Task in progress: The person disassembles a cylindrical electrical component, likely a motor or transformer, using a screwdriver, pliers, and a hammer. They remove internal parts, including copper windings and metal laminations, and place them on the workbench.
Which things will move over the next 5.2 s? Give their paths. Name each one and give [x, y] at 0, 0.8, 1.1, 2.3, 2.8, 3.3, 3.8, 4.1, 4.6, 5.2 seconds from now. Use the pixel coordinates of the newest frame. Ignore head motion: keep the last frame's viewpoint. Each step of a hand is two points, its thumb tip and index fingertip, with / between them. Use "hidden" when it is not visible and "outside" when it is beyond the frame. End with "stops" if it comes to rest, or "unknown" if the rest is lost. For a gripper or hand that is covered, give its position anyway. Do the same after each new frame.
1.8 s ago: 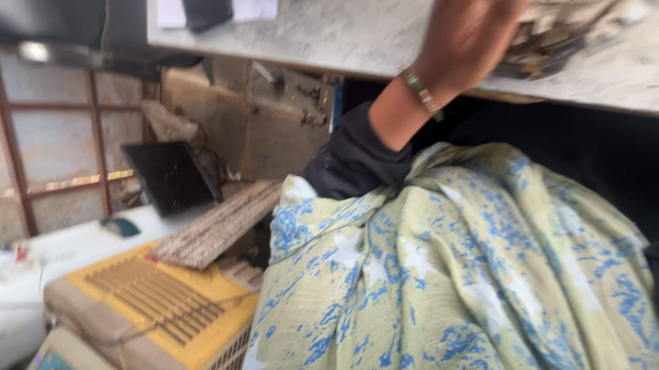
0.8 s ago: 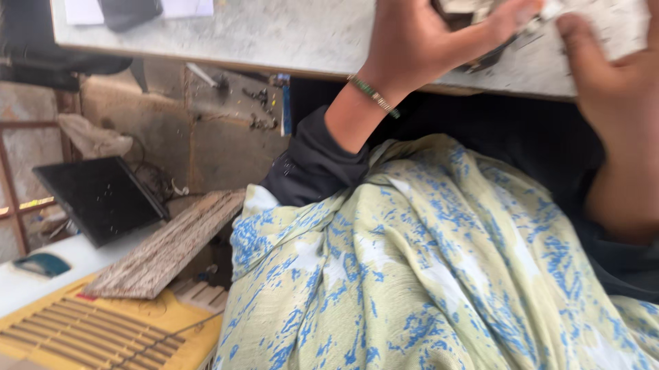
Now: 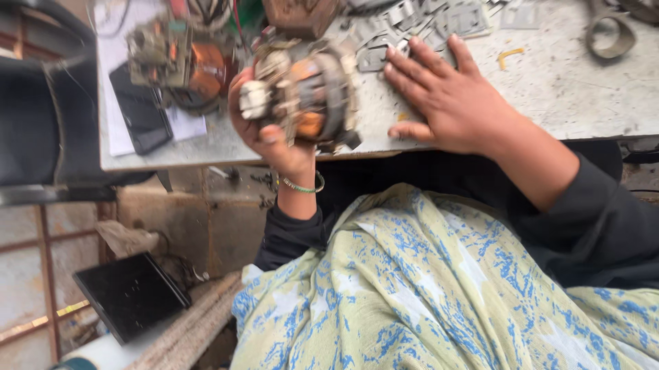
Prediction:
white plastic yoke with copper windings: [304, 98] [339, 105] [355, 107] [378, 79] [378, 79] [378, 79] [378, 79] [378, 79] [398, 64] [403, 89]
green-handled screwdriver: hidden [232, 14] [232, 14] hidden outside outside [469, 84] [546, 105] [549, 125] [553, 149]
pile of metal laminations: [427, 26] outside outside [417, 51] stops
left hand: [272, 134]/[250, 83] [303, 127]/[288, 76] [335, 125]/[317, 74] [260, 26]/[254, 9] [241, 24]/[237, 18] outside [439, 168]/[462, 158] [372, 106]/[330, 24] [359, 73]/[364, 18] [410, 140]/[366, 68]
right hand: [393, 133]/[389, 70] [382, 67]/[359, 40] [388, 33]/[374, 17] outside [425, 1]/outside outside [482, 117]/[457, 62] [529, 145]/[556, 89] [505, 155]/[501, 114] [515, 156]/[523, 118]

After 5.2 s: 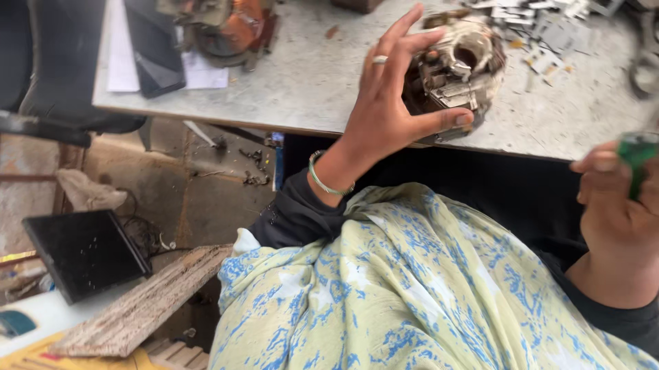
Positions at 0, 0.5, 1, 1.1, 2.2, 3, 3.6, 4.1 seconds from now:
white plastic yoke with copper windings: [456, 74] [458, 82] [460, 86] [456, 89] [424, 58] [426, 41] stops
green-handled screwdriver: [638, 152] [568, 165] [574, 133] [581, 125] outside [516, 145] [484, 160] [650, 100]
left hand: [462, 125]/[437, 38] [461, 132]/[426, 35] [486, 123]/[474, 30] [486, 114]/[480, 39] [426, 52]/[431, 4] [503, 148]/[521, 150] [437, 141]/[455, 140] [343, 110]/[347, 89]
right hand: [565, 161]/[588, 122] [568, 194]/[573, 151] [589, 174]/[582, 129] [601, 169]/[591, 124] outside [519, 182]/[518, 151] [461, 197]/[483, 157] [610, 110]/[646, 86]

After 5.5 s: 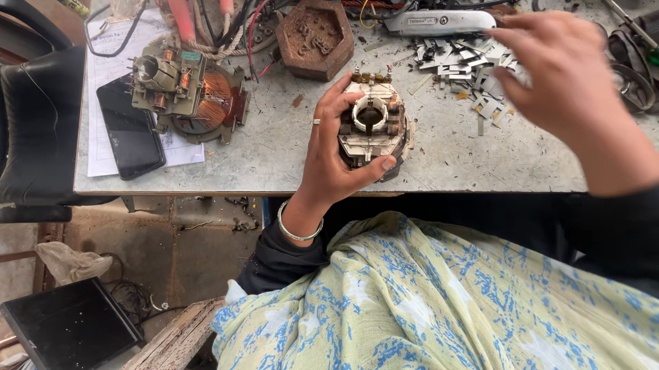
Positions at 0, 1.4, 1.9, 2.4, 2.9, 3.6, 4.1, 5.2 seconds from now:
white plastic yoke with copper windings: [373, 125] [371, 136] [367, 139] [375, 146] [373, 147] [375, 142] [374, 140] [368, 137]
silver utility knife: [441, 23] [519, 60] [453, 172] [461, 182] [447, 203] [449, 201] [437, 200] [416, 71]
left hand: [393, 162]/[358, 93] [376, 158]/[366, 95] [380, 181]/[358, 105] [385, 199]/[351, 121] [392, 195]/[351, 122] [395, 181]/[338, 117] [395, 180]/[338, 109] [348, 137]/[322, 76]
right hand: [498, 69]/[502, 36] [496, 47]/[487, 49] [460, 190]/[451, 156] [459, 202]/[454, 163] [455, 204]/[437, 163] [450, 188]/[424, 155] [445, 184]/[422, 152] [403, 111]/[422, 59]

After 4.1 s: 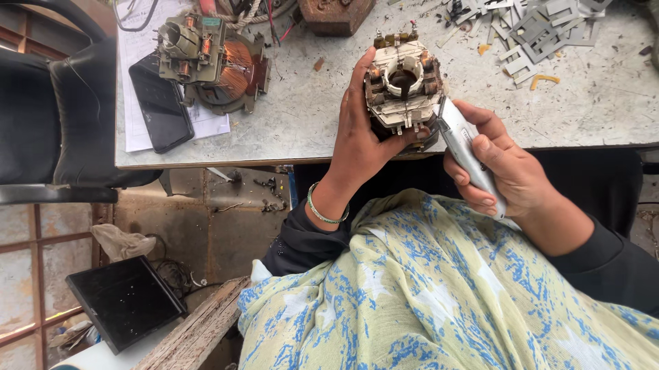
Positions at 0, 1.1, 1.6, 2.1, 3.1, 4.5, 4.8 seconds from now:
white plastic yoke with copper windings: [405, 92] [398, 90] [395, 82] [409, 82] [388, 87] [407, 82] [420, 81]
silver utility knife: [472, 156] [453, 12] stops
left hand: [426, 135]/[366, 56] [377, 87]/[350, 26] [387, 51]/[383, 1] [397, 49]/outside [386, 131]/[371, 88] [405, 133]/[349, 20] [430, 121]/[351, 30]
right hand: [481, 138]/[456, 105] [438, 56]/outside [403, 47]/[386, 20] [415, 42]/[407, 7] [400, 104]/[413, 88] [556, 96]/[548, 59] [558, 94]/[544, 61]

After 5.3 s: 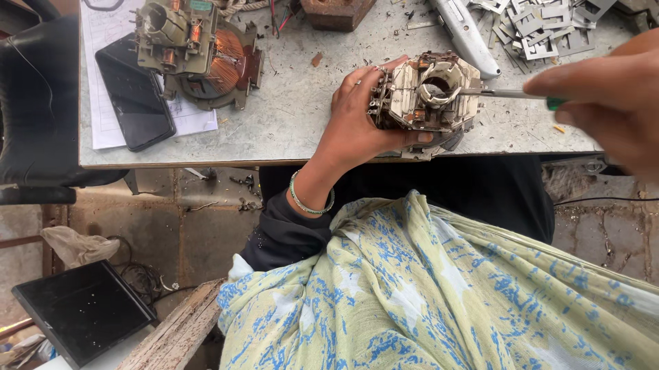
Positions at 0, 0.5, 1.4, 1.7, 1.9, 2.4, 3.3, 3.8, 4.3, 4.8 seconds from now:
white plastic yoke with copper windings: [429, 103] [426, 94] [417, 95] [419, 92] [412, 90] [406, 84] [423, 107] stops
green-handled screwdriver: [535, 96] [505, 129] [512, 120] [527, 89] [462, 74] [479, 102] [513, 71] [487, 106] [497, 95] [458, 74]
left hand: [427, 146]/[403, 63] [430, 132]/[396, 63] [425, 137]/[383, 50] [416, 136]/[397, 49] [410, 129]/[395, 51] [412, 125]/[393, 57] [417, 150]/[408, 76] [412, 148]/[403, 76] [416, 142]/[395, 75] [420, 143]/[399, 78]
right hand: [548, 114]/[524, 90] [524, 177]/[511, 130] [543, 168]/[522, 118] [538, 123]/[511, 89] [565, 92]/[525, 81] [512, 146]/[497, 100] [522, 83]/[491, 67] [521, 141]/[502, 100] [536, 129]/[502, 97] [505, 81]/[485, 63]

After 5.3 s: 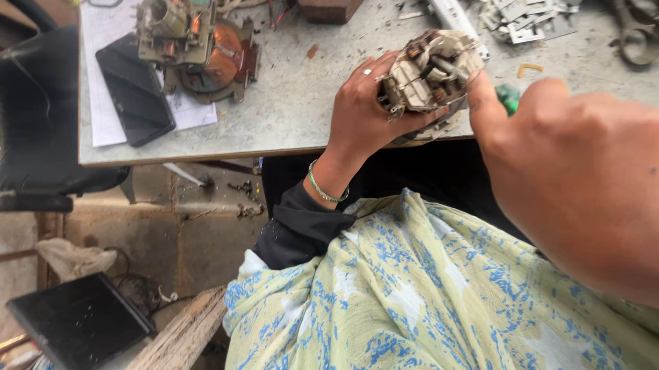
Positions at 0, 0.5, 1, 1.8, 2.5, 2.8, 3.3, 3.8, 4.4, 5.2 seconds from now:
white plastic yoke with copper windings: [432, 80] [420, 88] [406, 78] [406, 78] [406, 78] [406, 78] [406, 78] [402, 76] [401, 83] [405, 85]
green-handled screwdriver: [499, 95] [464, 95] [554, 127] [489, 133] [425, 195] [422, 206] [524, 154] [519, 125] [490, 105] [510, 72]
left hand: [434, 114]/[406, 58] [428, 118]/[402, 73] [407, 125]/[358, 40] [424, 133]/[396, 82] [400, 182]/[422, 185] [393, 186]/[415, 191] [392, 147]/[347, 85] [410, 122]/[352, 32] [419, 126]/[376, 46] [413, 132]/[372, 49]
right hand: [519, 130]/[483, 82] [486, 152]/[474, 102] [559, 151]/[559, 115] [491, 162]/[499, 136] [440, 217]/[428, 199] [449, 220]/[421, 222] [510, 176]/[512, 150] [526, 153]/[522, 114] [520, 136]/[483, 102] [522, 90]/[486, 73]

